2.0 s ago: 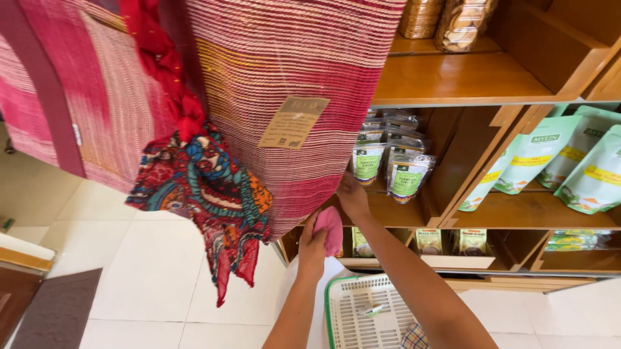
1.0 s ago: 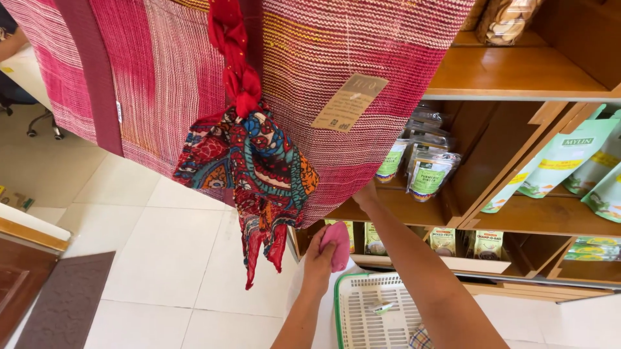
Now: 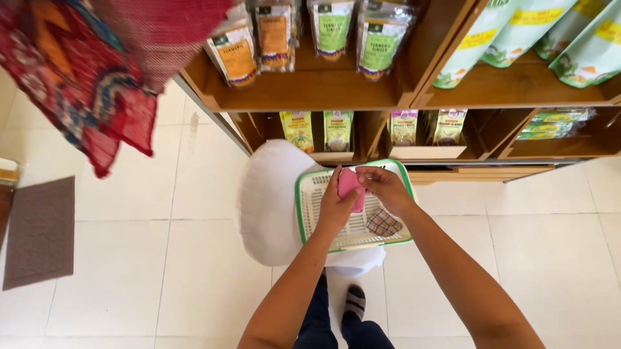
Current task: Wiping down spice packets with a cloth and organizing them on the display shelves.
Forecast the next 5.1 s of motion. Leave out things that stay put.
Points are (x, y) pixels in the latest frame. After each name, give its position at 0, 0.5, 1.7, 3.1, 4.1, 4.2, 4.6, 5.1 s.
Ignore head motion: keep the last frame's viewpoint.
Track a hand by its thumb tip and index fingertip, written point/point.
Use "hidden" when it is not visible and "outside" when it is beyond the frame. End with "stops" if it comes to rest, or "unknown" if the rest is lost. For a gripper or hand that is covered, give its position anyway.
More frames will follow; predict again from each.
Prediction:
pink cloth: (350, 189) (348, 211) (356, 234) (350, 212) (532, 220) (553, 208) (581, 242) (579, 207)
green-label turmeric ginger packet: (341, 194) (356, 191) (423, 227) (473, 233) (507, 228) (505, 224) (504, 209) (506, 232)
left hand: (359, 189)/(341, 166) (344, 205)/(344, 199) (351, 223)/(353, 213) (346, 201)/(348, 190) (498, 233)/(539, 206) (514, 227)/(563, 193) (552, 255)/(590, 245) (549, 222)/(593, 200)
right hand: (363, 181)/(356, 171) (364, 195)/(365, 184) (453, 214)/(451, 217) (463, 225)/(451, 200) (484, 239)/(473, 195) (484, 238)/(471, 196) (489, 229)/(480, 190) (485, 247)/(477, 196)

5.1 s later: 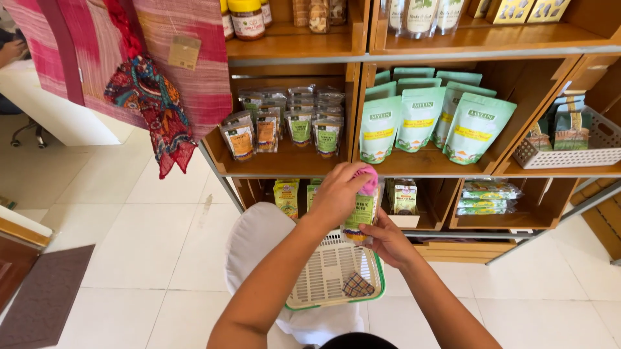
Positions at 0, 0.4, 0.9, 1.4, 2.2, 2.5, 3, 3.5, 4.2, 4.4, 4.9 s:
pink cloth: (367, 180) (358, 189) (361, 206) (355, 211) (355, 227) (355, 214) (360, 202) (363, 201) (385, 215) (395, 226) (379, 234)
green-label turmeric ginger packet: (361, 208) (364, 208) (366, 203) (372, 201) (377, 196) (380, 211) (371, 220) (376, 216) (400, 213) (412, 214) (419, 209)
left hand: (359, 189)/(370, 177) (350, 197)/(363, 189) (355, 220)/(362, 210) (342, 221)/(355, 209) (341, 235)/(354, 222) (341, 226)/(351, 208) (348, 211)/(364, 200) (354, 213)/(367, 204) (372, 225)/(384, 209) (383, 234)/(395, 216) (377, 239)/(371, 220)
right hand: (362, 225)/(360, 202) (362, 221)/(363, 197) (391, 196)/(362, 194) (377, 204)/(366, 201) (385, 200)/(376, 194) (394, 199)/(370, 205) (386, 205)/(362, 209) (390, 206)/(364, 208) (412, 203)/(384, 199) (427, 204)/(397, 200) (437, 201)/(409, 202)

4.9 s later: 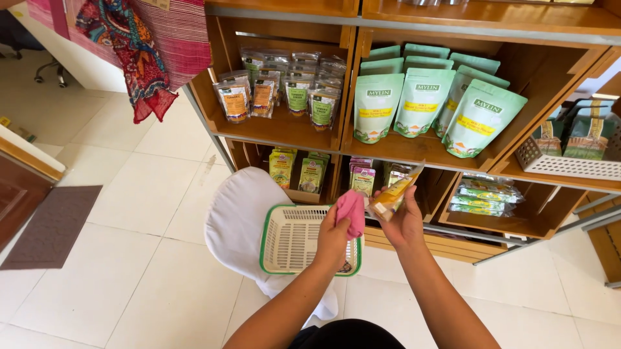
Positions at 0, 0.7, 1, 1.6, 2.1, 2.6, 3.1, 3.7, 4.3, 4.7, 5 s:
pink cloth: (351, 212) (323, 213) (294, 192) (285, 136) (282, 127) (283, 130) (287, 132) (275, 138) (289, 155) (293, 176) (287, 185)
green-label turmeric ginger packet: (395, 193) (344, 184) (327, 169) (298, 115) (293, 110) (294, 111) (297, 112) (298, 103) stops
left hand: (348, 217)/(347, 198) (319, 213)/(324, 195) (292, 194)/(288, 179) (283, 134)/(287, 117) (281, 128)/(285, 112) (281, 129)/(284, 113) (285, 131)/(287, 114) (271, 136)/(268, 121) (266, 151)/(265, 135) (293, 177)/(286, 161) (287, 187)/(286, 175)
right hand: (415, 188)/(388, 185) (339, 200)/(344, 180) (321, 181)/(326, 169) (295, 125)/(305, 111) (295, 119)/(302, 105) (300, 120)/(306, 115) (304, 124)/(310, 118) (288, 135)/(290, 133) (301, 161)/(302, 158) (307, 177)/(300, 177) (301, 179)/(291, 182)

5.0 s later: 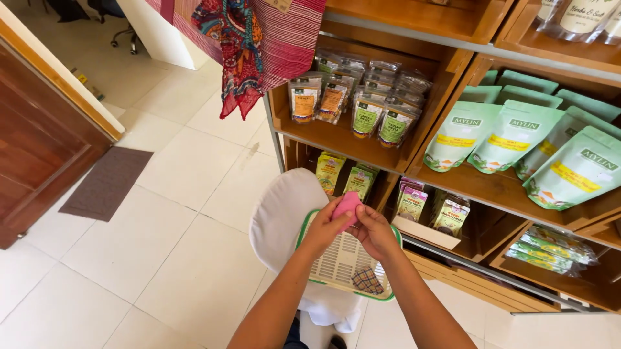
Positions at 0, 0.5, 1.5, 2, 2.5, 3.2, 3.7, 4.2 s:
pink cloth: (346, 208) (333, 197) (310, 140) (307, 147) (301, 159) (327, 198) (351, 264) (366, 265)
orange-label turmeric packet: (331, 101) (331, 101) (331, 101) (331, 101) (327, 98) (348, 185) (370, 256) (377, 259)
left hand: (348, 212)/(347, 197) (336, 196)/(336, 187) (312, 139)/(312, 130) (309, 145)/(308, 137) (302, 156)/(303, 149) (331, 194)/(337, 187) (359, 259)/(362, 252) (372, 258)/(370, 253)
right hand: (362, 205)/(350, 205) (350, 195)/(346, 195) (339, 136)/(339, 134) (336, 122)/(334, 122) (335, 120)/(336, 119) (365, 215)/(364, 215) (371, 268)/(380, 262) (379, 265)/(385, 260)

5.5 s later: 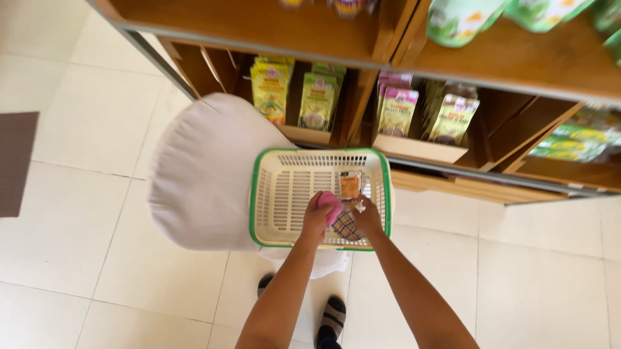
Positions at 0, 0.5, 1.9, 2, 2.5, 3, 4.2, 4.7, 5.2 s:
pink cloth: (330, 207) (243, 191) hidden hidden (129, 19) (283, 219) (310, 189) (302, 205) (302, 250)
orange-label turmeric packet: outside outside hidden hidden outside (293, 208) (315, 179) (304, 181) (304, 181)
orange-label turmeric packet: hidden hidden hidden hidden outside (308, 191) (326, 182) stops
left hand: (331, 205)/(324, 191) (236, 191)/(232, 173) (171, 5)/outside (174, 6)/outside (127, 15)/outside (291, 216)/(285, 201) (309, 185)/(302, 175) (304, 203)/(299, 191) (288, 251)/(303, 228)
right hand: (352, 208)/(361, 193) (309, 177)/(303, 165) outside outside outside (317, 189)/(318, 187) (345, 175)/(346, 170) (318, 207)/(315, 202) (327, 245)/(317, 230)

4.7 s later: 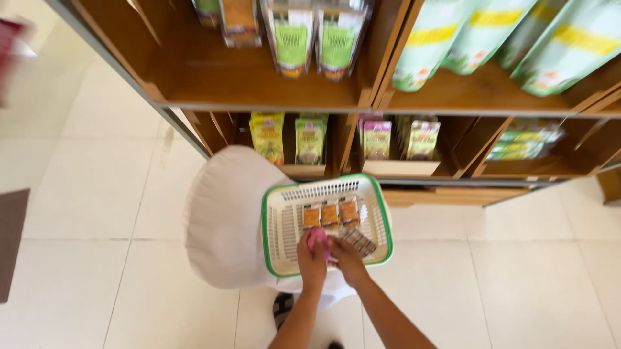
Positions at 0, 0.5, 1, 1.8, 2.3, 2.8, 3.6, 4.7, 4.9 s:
pink cloth: (317, 242) (340, 276) (235, 167) (215, 69) (217, 66) (203, 102) (311, 275) (303, 248) (306, 244)
orange-label turmeric packet: (240, 19) (240, 19) (240, 19) (240, 19) (227, 23) (209, 45) (343, 231) (321, 242) (323, 235)
left hand: (319, 240)/(312, 230) (334, 276)/(339, 257) (235, 155)/(236, 144) (209, 37)/(215, 44) (209, 36)/(216, 39) (189, 73)/(192, 72) (315, 248)/(319, 245) (314, 239)/(310, 236) (315, 232)/(312, 227)
right hand: (331, 242)/(326, 238) (358, 269)/(347, 258) (280, 174)/(279, 163) (264, 101)/(263, 94) (268, 107)/(267, 101) (262, 112)/(261, 103) (362, 257)/(358, 239) (339, 233)/(335, 235) (337, 229)/(335, 231)

